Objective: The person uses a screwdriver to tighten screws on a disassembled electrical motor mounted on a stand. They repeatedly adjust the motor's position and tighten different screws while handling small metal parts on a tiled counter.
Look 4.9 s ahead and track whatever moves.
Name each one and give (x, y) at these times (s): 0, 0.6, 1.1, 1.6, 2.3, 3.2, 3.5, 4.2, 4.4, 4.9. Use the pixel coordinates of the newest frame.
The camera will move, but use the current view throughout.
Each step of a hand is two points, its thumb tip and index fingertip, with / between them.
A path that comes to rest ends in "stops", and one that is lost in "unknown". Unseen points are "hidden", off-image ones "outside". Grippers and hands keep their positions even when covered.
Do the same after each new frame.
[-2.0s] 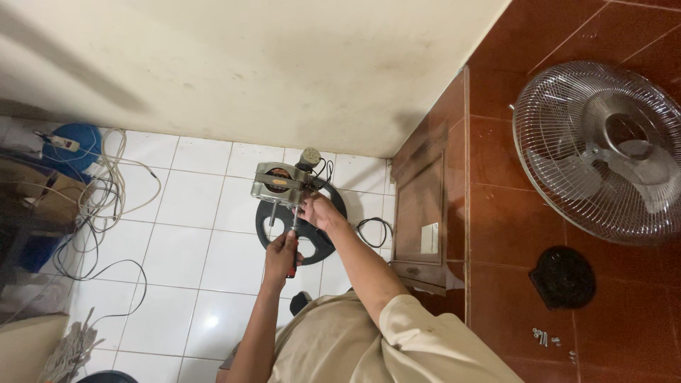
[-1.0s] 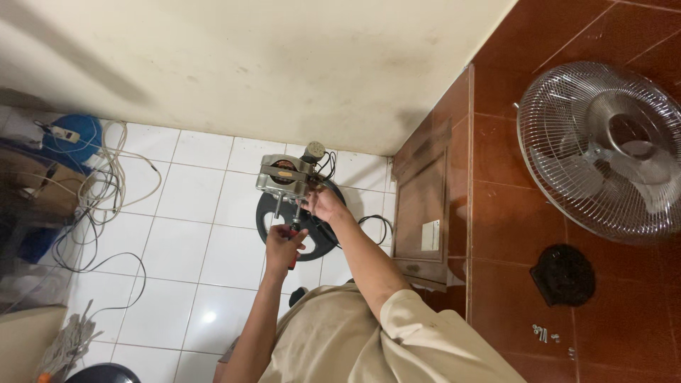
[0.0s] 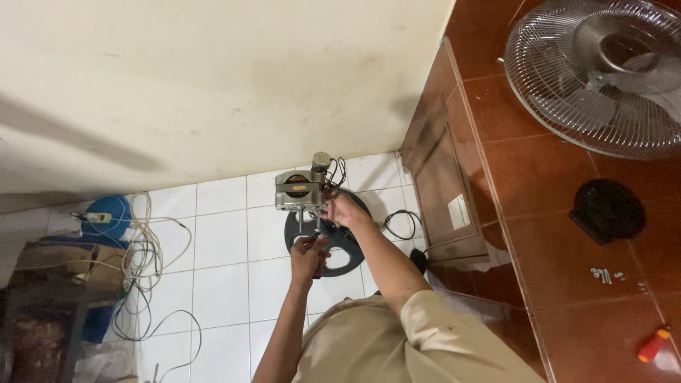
red and black screwdriver: (318, 248) (325, 246) (332, 246) (334, 246) (330, 249) (319, 246) (331, 247) stops
left hand: (322, 236)/(318, 239) (335, 238)/(320, 239) (332, 235)/(337, 245) (336, 234)/(334, 238) (339, 235)/(327, 237) (325, 230)/(327, 242) (331, 227)/(339, 237) (341, 232)/(332, 236) (336, 234)/(330, 236) (333, 231)/(333, 234)

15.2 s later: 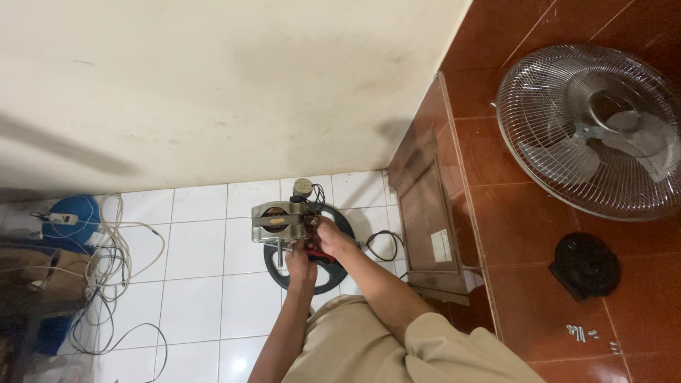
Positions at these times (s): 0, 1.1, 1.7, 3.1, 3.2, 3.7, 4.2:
red and black screwdriver: (305, 250) (304, 252) (304, 251) (304, 256) (304, 257) (304, 261) (302, 269)
left hand: (303, 237)/(301, 235) (301, 239)/(298, 240) (301, 238)/(299, 241) (300, 241)/(298, 240) (300, 243)/(298, 242) (300, 246)/(300, 243) (297, 251)/(301, 246)
right hand: (305, 217)/(304, 222) (302, 220)/(303, 226) (303, 221)/(302, 225) (303, 227)/(300, 231) (303, 228)/(299, 232) (304, 225)/(299, 233) (307, 233)/(302, 231)

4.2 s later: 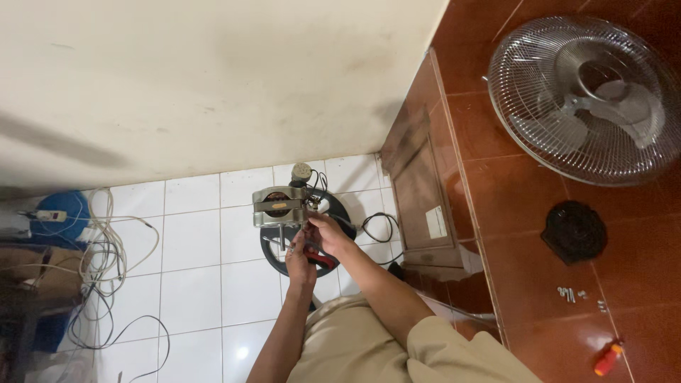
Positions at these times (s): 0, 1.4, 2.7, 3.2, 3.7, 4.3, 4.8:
red and black screwdriver: (306, 252) (346, 286) (533, 277) (563, 290) (570, 296) (553, 284) (553, 290)
metal fan motor on stand: (279, 207) (305, 220) stops
long silver screw: hidden hidden (546, 294) (567, 310) (574, 316) (567, 309) (576, 311)
left hand: (300, 235)/(304, 230) (345, 268)/(349, 264) (553, 291)/(547, 286) (579, 302)/(573, 299) (582, 307)/(578, 303) (567, 298)/(559, 291) (565, 302)/(560, 297)
right hand: (310, 217)/(304, 216) (364, 256)/(360, 254) (548, 309)/(544, 303) (575, 319)/(568, 313) (586, 325)/(582, 320) (572, 316)/(569, 313) (573, 316)/(572, 315)

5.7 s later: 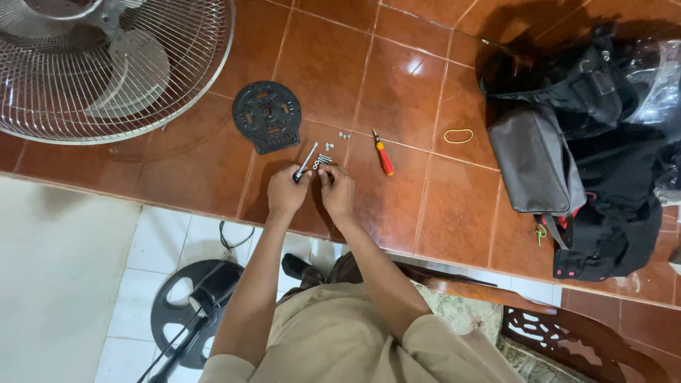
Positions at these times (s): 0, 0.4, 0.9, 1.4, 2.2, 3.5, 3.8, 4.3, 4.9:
red and black screwdriver: (296, 177) (293, 178) (283, 191) (286, 237) (218, 337) (212, 341) (214, 327) (209, 332) outside
left hand: (309, 173)/(304, 171) (306, 174)/(301, 172) (297, 182)/(290, 181) (284, 220)/(285, 218) (203, 340)/(203, 324) outside outside outside outside
right hand: (322, 171)/(322, 168) (321, 173)/(322, 170) (321, 182)/(320, 179) (323, 188)/(321, 183) (227, 333)/(226, 331) (229, 345)/(223, 333) (229, 334)/(222, 321) (220, 341)/(214, 326) outside/(163, 382)

